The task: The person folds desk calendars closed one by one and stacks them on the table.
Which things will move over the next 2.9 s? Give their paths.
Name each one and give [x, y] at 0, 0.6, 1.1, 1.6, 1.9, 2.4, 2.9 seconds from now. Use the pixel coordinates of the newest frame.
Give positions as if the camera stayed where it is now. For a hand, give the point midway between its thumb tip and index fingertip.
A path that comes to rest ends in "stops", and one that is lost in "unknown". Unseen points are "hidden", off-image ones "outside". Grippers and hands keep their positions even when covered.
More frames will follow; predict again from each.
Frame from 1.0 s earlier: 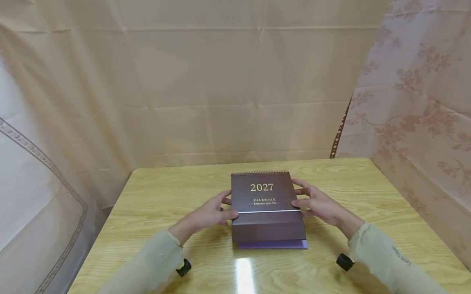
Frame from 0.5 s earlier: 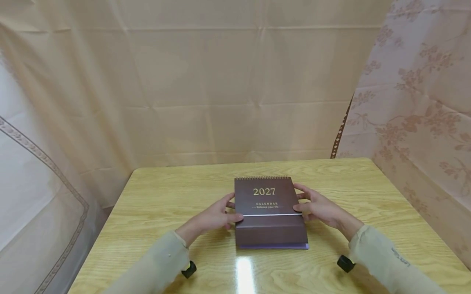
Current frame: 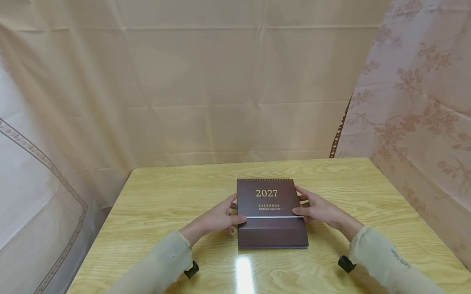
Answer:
left hand: [246, 204] [246, 206] [242, 208] [248, 219] [248, 222] stops
right hand: [293, 197] [293, 201] [291, 205] [286, 218] [285, 220] stops

